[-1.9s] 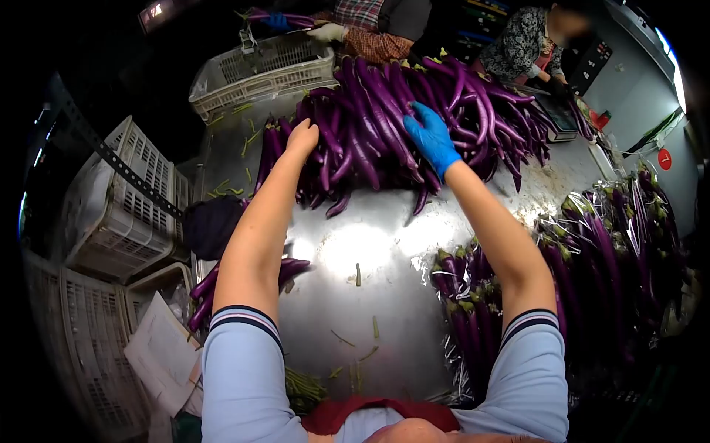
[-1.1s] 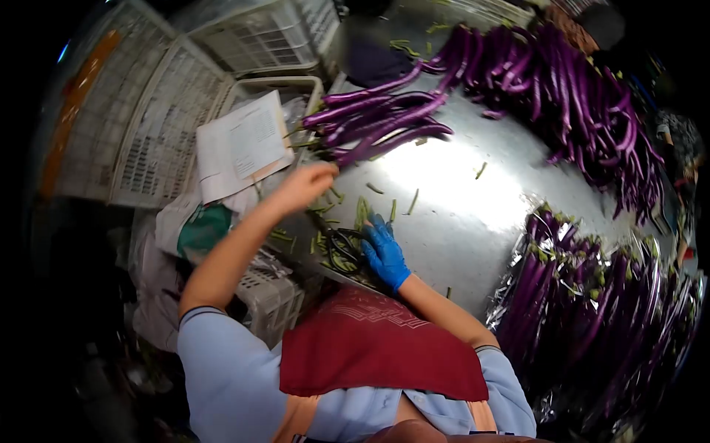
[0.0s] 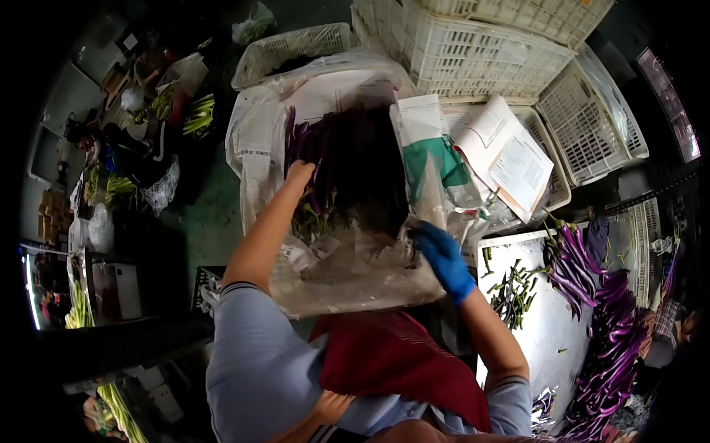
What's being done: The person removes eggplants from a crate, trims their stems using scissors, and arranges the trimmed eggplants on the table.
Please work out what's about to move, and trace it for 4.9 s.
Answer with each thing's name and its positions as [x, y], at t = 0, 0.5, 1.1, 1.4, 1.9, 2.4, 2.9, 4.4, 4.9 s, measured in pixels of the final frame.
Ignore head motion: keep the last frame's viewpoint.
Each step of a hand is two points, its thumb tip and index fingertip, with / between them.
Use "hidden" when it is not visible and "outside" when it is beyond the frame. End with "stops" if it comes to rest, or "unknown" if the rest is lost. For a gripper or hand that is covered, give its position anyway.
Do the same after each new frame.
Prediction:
black scissors: [510, 297] [510, 297] [510, 297] [498, 295] [513, 361] [516, 364] stops
left hand: [314, 164]/[306, 162] [315, 177]/[293, 179] [315, 176]/[295, 173] [312, 170]/[295, 172] [311, 169]/[298, 172] [313, 163]/[302, 171] [309, 162]/[300, 168] [320, 155]/[319, 170] [315, 162]/[329, 167]
right hand: [421, 242]/[414, 224] [347, 183]/[354, 179] [505, 256]/[516, 262] [513, 284]/[512, 285] [534, 350]/[534, 353] [553, 269]/[558, 265] [563, 264]/[564, 263] [347, 167]/[351, 169] [344, 156]/[341, 168]

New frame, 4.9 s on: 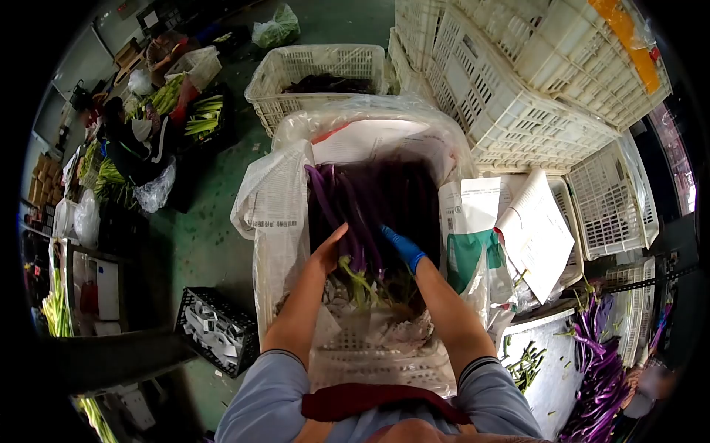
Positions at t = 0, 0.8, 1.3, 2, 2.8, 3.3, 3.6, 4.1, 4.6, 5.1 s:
bunch of long purple eggplants: [353, 221] [370, 217] [552, 293] [530, 358] [524, 359] [541, 370] stops
thin curved eggplant: hidden hidden hidden hidden hidden hidden hidden [352, 213] [349, 40] hidden
left hand: [347, 226]/[358, 229] [378, 278]/[363, 262] [534, 404]/[535, 356] [539, 352]/[543, 345] [545, 351]/[549, 329] [502, 278]/[504, 264] [329, 242]/[316, 238] [354, 235]/[351, 221] [346, 68]/[342, 69] [383, 243]/[378, 236]
right hand: [382, 226]/[372, 234] [402, 283]/[400, 250] [550, 425]/[575, 369] [542, 411]/[544, 402] [535, 405]/[540, 397] [556, 397]/[567, 389] [482, 378]/[483, 372] [453, 371]/[450, 366] [451, 372]/[450, 367] [415, 287]/[425, 271]

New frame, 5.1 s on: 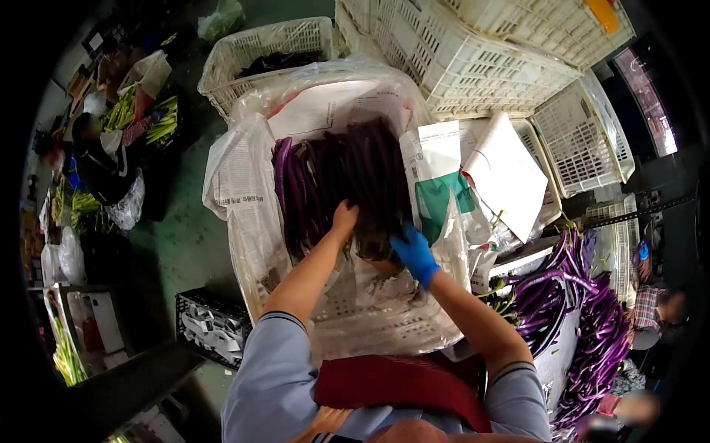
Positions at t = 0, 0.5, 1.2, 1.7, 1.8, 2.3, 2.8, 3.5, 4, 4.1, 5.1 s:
bunch of long purple eggplants: [375, 177] [378, 181] [372, 188] [359, 177] [362, 178] [361, 182] [354, 187] [363, 164] [568, 311] [563, 314] [556, 315]
left hand: [354, 205]/[349, 199] [364, 208]/[371, 218] [351, 213]/[344, 216] [356, 197]/[347, 196] [357, 200]/[342, 196] [350, 197]/[340, 205] [346, 199]/[331, 204] [343, 280]/[332, 230] [564, 341]/[565, 326] [558, 334]/[554, 323] [562, 310]/[565, 305]
right hand: [391, 240]/[398, 223] [394, 243]/[400, 237] [357, 253]/[362, 244] [368, 205]/[371, 207] [365, 206]/[368, 209] [373, 204]/[365, 209] [355, 206]/[349, 209] [418, 318]/[421, 244] [561, 356]/[567, 337] [558, 350]/[560, 335] [555, 350]/[559, 342]

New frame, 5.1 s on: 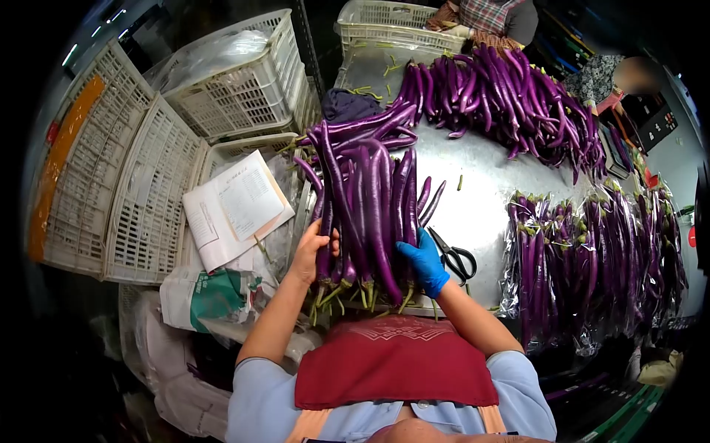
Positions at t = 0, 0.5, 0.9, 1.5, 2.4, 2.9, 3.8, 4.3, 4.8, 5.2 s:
black scissors: [453, 256] [453, 256] [453, 256] [453, 256] [453, 256] [453, 256] [450, 256] [484, 271] [485, 270] [492, 274]
bunch of long purple eggplants: [366, 216] [366, 211] [360, 196] [406, 189] [464, 168] [459, 185] [436, 184] [436, 183] [445, 184] [448, 184]
left hand: [327, 238]/[333, 222] [363, 219]/[364, 218] [339, 213]/[354, 209] [370, 195]/[413, 191] [474, 207]/[474, 182] [446, 194]/[463, 185] [409, 163]/[440, 146] [418, 150]/[444, 145] [431, 162]/[453, 158] [437, 168]/[454, 162]
right hand: [399, 244]/[402, 223] [381, 241]/[379, 223] [333, 260]/[359, 203] [408, 261]/[399, 229] [461, 227]/[480, 188] [472, 222]/[483, 181] [461, 273]/[457, 255] [485, 289]/[478, 269] [487, 279]/[483, 267] [495, 277]/[493, 274]

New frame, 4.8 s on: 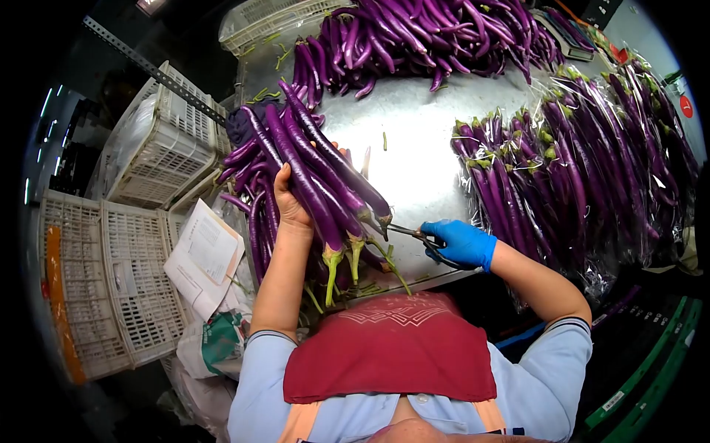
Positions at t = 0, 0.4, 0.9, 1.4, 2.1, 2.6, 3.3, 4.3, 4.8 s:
black scissors: [426, 239] [437, 239] [422, 230] [428, 236] [436, 255] [429, 249] [434, 256] [414, 284] [414, 274]
bunch of long purple eggplants: [317, 177] [321, 174] [329, 173] [356, 172] [362, 163] [377, 159] [377, 158] [434, 206] [424, 196]
left hand: [285, 165]/[319, 142] [292, 170]/[323, 145] [302, 173]/[329, 146] [340, 173]/[364, 150] [337, 163]/[360, 136] [352, 154]/[380, 133] [382, 151]/[393, 152] [414, 209]/[439, 207] [402, 122]/[402, 116]
right hand: [428, 251]/[422, 236] [439, 245]/[439, 239] [432, 237]/[436, 227] [440, 246]/[440, 236] [435, 270]/[437, 262] [431, 262]/[427, 255] [436, 272]/[427, 270] [397, 288]/[401, 284] [399, 278]/[396, 269]

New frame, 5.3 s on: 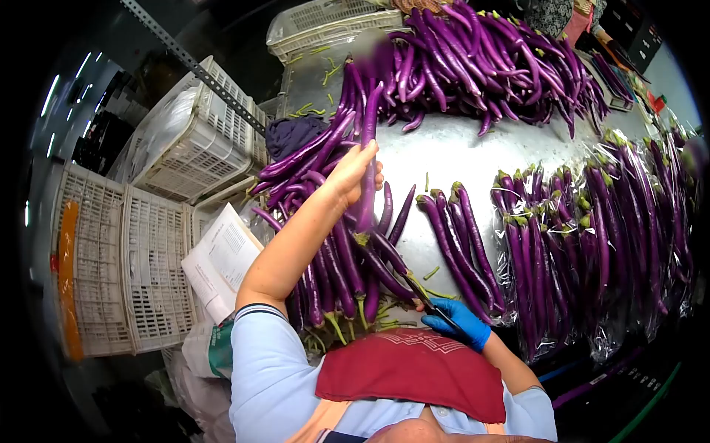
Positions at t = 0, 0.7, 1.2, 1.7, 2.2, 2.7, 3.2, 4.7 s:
black scissors: [435, 310] [440, 296] [428, 281] [417, 287] [415, 286] [372, 256] [311, 278] [399, 307]
long purple eggplant: [368, 161] [310, 140] [295, 155] [295, 155] [295, 155] [295, 155] hidden hidden
small bunch of purple eggplants: hidden [341, 241] [341, 241] [332, 239] [333, 239] [331, 245] [299, 239] [340, 212]
left hand: [372, 140]/[376, 151] [303, 142]/[297, 128] [359, 251]/[324, 211] [357, 256]/[324, 222] [351, 251]/[306, 225] [340, 250]/[324, 226] [272, 262]/[311, 234] [315, 204]/[348, 204]
right hand: [424, 321]/[419, 312] [430, 310]/[428, 301] [417, 297]/[415, 285] [407, 298]/[403, 289] [406, 294]/[400, 288] [353, 259]/[351, 252] [313, 295]/[301, 264] [403, 315]/[398, 298]

